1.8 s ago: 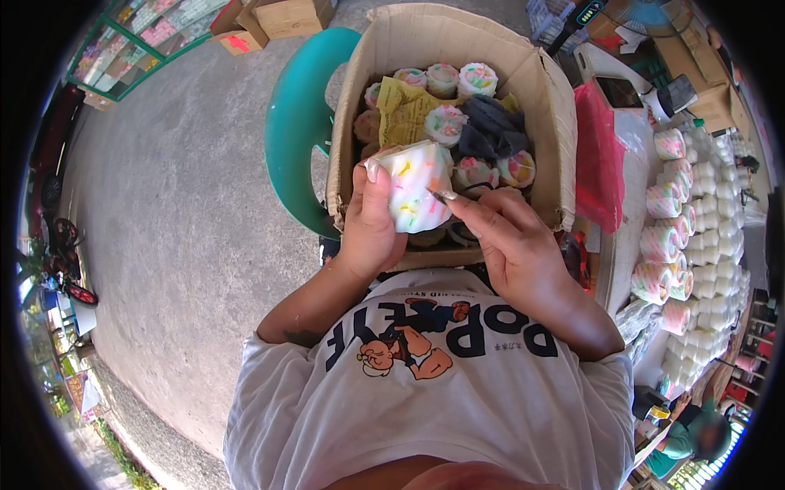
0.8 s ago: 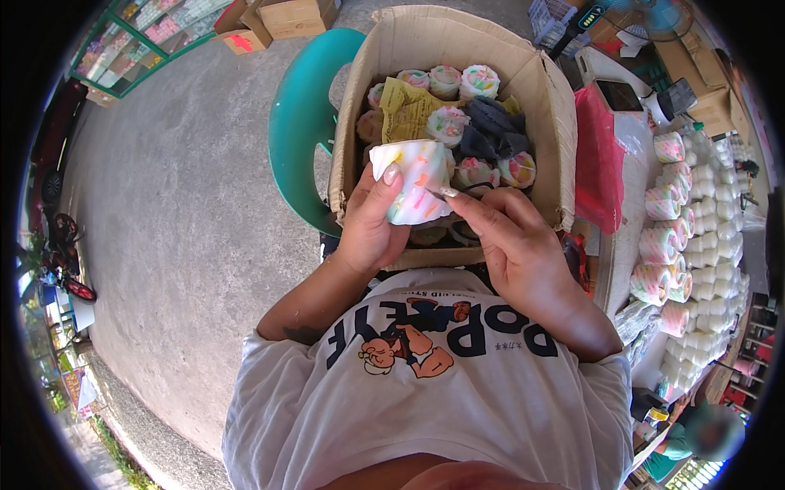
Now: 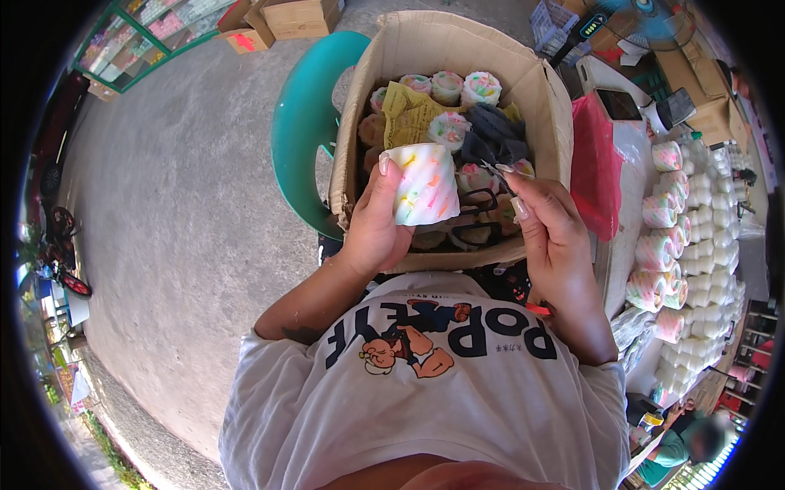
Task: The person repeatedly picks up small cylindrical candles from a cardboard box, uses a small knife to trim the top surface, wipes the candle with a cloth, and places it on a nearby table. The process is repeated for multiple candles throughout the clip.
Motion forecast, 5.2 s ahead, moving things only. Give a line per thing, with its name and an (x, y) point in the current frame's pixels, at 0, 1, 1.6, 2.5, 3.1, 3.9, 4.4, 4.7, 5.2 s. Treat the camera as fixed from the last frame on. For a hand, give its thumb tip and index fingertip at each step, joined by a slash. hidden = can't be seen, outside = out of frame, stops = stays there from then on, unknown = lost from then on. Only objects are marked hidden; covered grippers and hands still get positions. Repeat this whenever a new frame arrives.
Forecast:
white swirl candle with yellow and green flecks: (421, 184) (428, 189) (427, 188) (426, 184) (425, 184) (424, 177) (444, 191) (433, 183) (425, 176)
red-handled knife: (504, 183) (469, 181) (472, 175) (453, 215) (464, 198) (485, 205) (489, 205) (524, 161) (518, 188)
left hand: (387, 159)/(424, 151) (431, 186)/(402, 152) (422, 182)/(398, 153) (407, 173)/(397, 148) (411, 169)/(408, 145) (402, 158)/(425, 149) (394, 152)/(445, 153) (387, 148)/(444, 151) (450, 202)/(430, 145)
right hand: (523, 205)/(510, 174) (500, 218)/(477, 183) (498, 214)/(478, 177) (493, 231)/(469, 201) (494, 229)/(472, 201) (497, 224)/(480, 193) (500, 221)/(487, 187) (527, 185)/(514, 158) (491, 233)/(472, 212)

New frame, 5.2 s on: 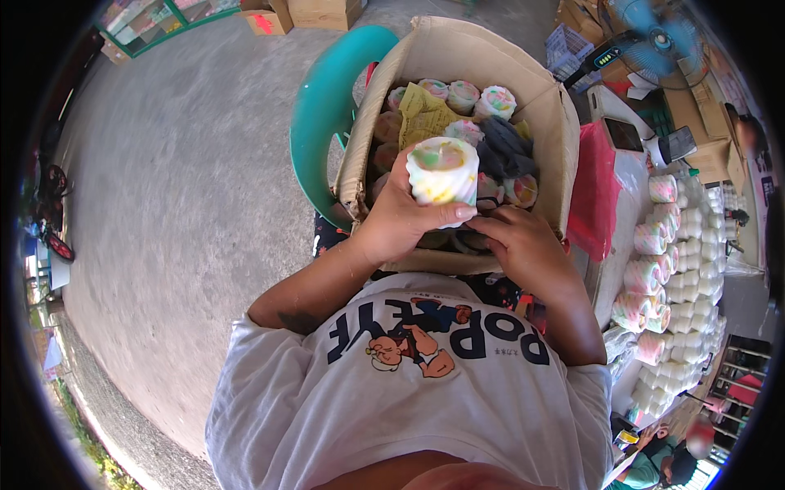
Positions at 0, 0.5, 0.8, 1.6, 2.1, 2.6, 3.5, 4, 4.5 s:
white swirl candle with yellow and green flecks: (443, 175) (446, 171) (460, 156) (456, 159) (452, 165) (454, 163) (459, 159) (457, 158) (476, 155)
red-handled knife: (526, 199) (517, 222) (511, 235) stops
dark blue-grey cloth: (504, 148) (504, 148) (492, 134) (533, 143) (529, 167) (462, 140) (537, 170) (484, 181) (514, 168)
left hand: (466, 203)/(449, 147) (468, 216)/(432, 131) (478, 206)/(449, 118) (464, 195)/(453, 125) (474, 208)/(460, 144) (450, 108)/(477, 124) (429, 111)/(472, 121) (462, 137)/(476, 138) (451, 116)/(487, 128)
right hand: (494, 239)/(479, 218) (483, 241)/(471, 219) (482, 139)/(496, 111) (548, 113)/(545, 111) (480, 130)/(493, 130) (442, 171)/(470, 177) (579, 142)/(577, 126) (464, 163)/(487, 171) (557, 115)/(526, 111)

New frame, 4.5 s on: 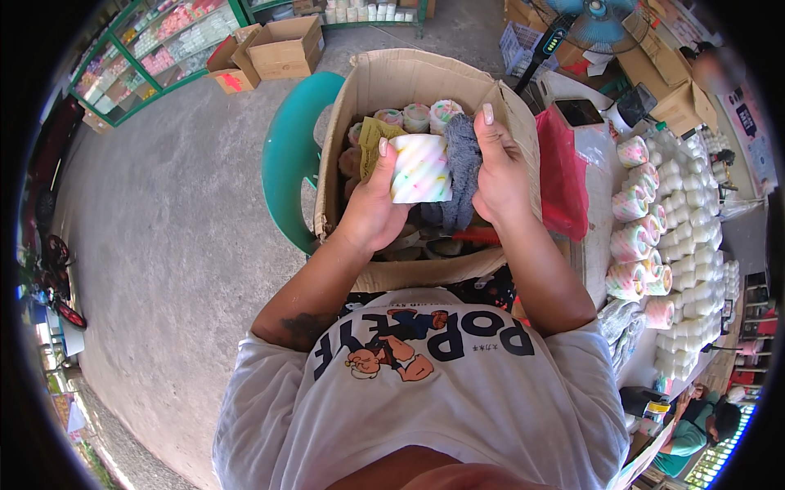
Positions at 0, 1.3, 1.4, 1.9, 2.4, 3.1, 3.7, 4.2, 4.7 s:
white swirl candle with yellow and green flecks: (420, 169) (400, 197) (398, 199) (408, 188) (385, 195) (602, 292) (611, 279) (616, 266) (624, 262)
dark blue-grey cloth: (461, 171) (426, 172) (404, 166) (464, 162) (437, 180) (456, 180) stops
grey-white striped towel: (621, 325) (621, 325) (621, 325) (621, 325) (621, 325) (621, 325) (625, 333) (637, 356) (637, 356)
left hand: (387, 141)/(427, 142) (383, 149)/(421, 160) (383, 148)/(420, 159) (365, 142)/(432, 159) (358, 147)/(413, 158) (584, 321)/(606, 265) (590, 291)/(619, 256) (597, 283)/(626, 237) (611, 282)/(626, 226)
right hand: (482, 111)/(454, 116) (383, 221)/(405, 211) (391, 212)/(417, 206) (478, 91)/(461, 112) (390, 214)/(413, 215) (567, 299)/(620, 284) (600, 328)/(615, 322) (632, 321)/(646, 309) (623, 287)/(648, 255)

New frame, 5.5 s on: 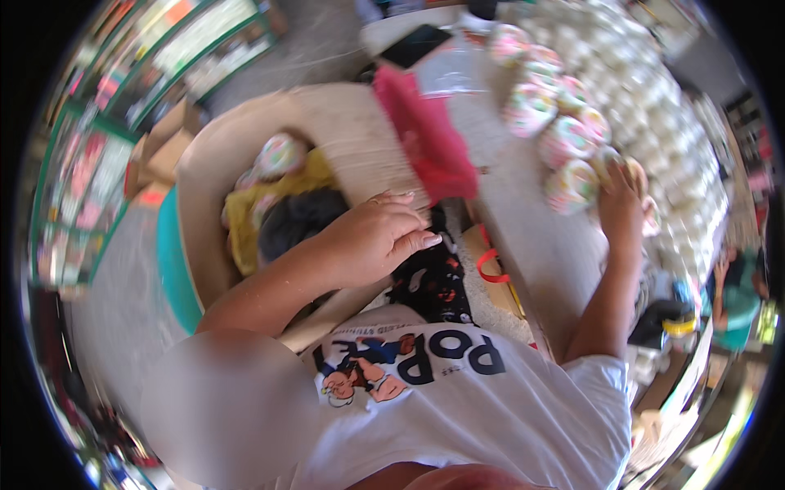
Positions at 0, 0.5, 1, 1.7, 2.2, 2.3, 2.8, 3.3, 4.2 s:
red-handled knife: hidden (303, 277) (324, 265) (282, 252) (254, 286) (248, 303) (244, 310) (242, 268) (234, 265)
white swirl candle with pink and green flecks: (280, 156) (280, 156) (294, 149) (201, 251) (220, 271) (224, 273) (227, 274) (232, 278) (239, 285)
left hand: (420, 238)/(417, 229) (234, 257)/(224, 233) (309, 159)/(281, 135) (177, 254)/(206, 222) (191, 263)/(221, 233) (192, 265)/(225, 233) (193, 263)/(231, 235) (195, 261)/(232, 234) (205, 265)/(243, 243)
right hand: (608, 188)/(613, 158) (342, 272)/(324, 242) (371, 249)/(350, 235) (321, 239)/(311, 216) (302, 269)/(277, 244) (296, 283)/(270, 260) (293, 295)/(266, 271) (291, 256)/(267, 229) (288, 251)/(259, 229)

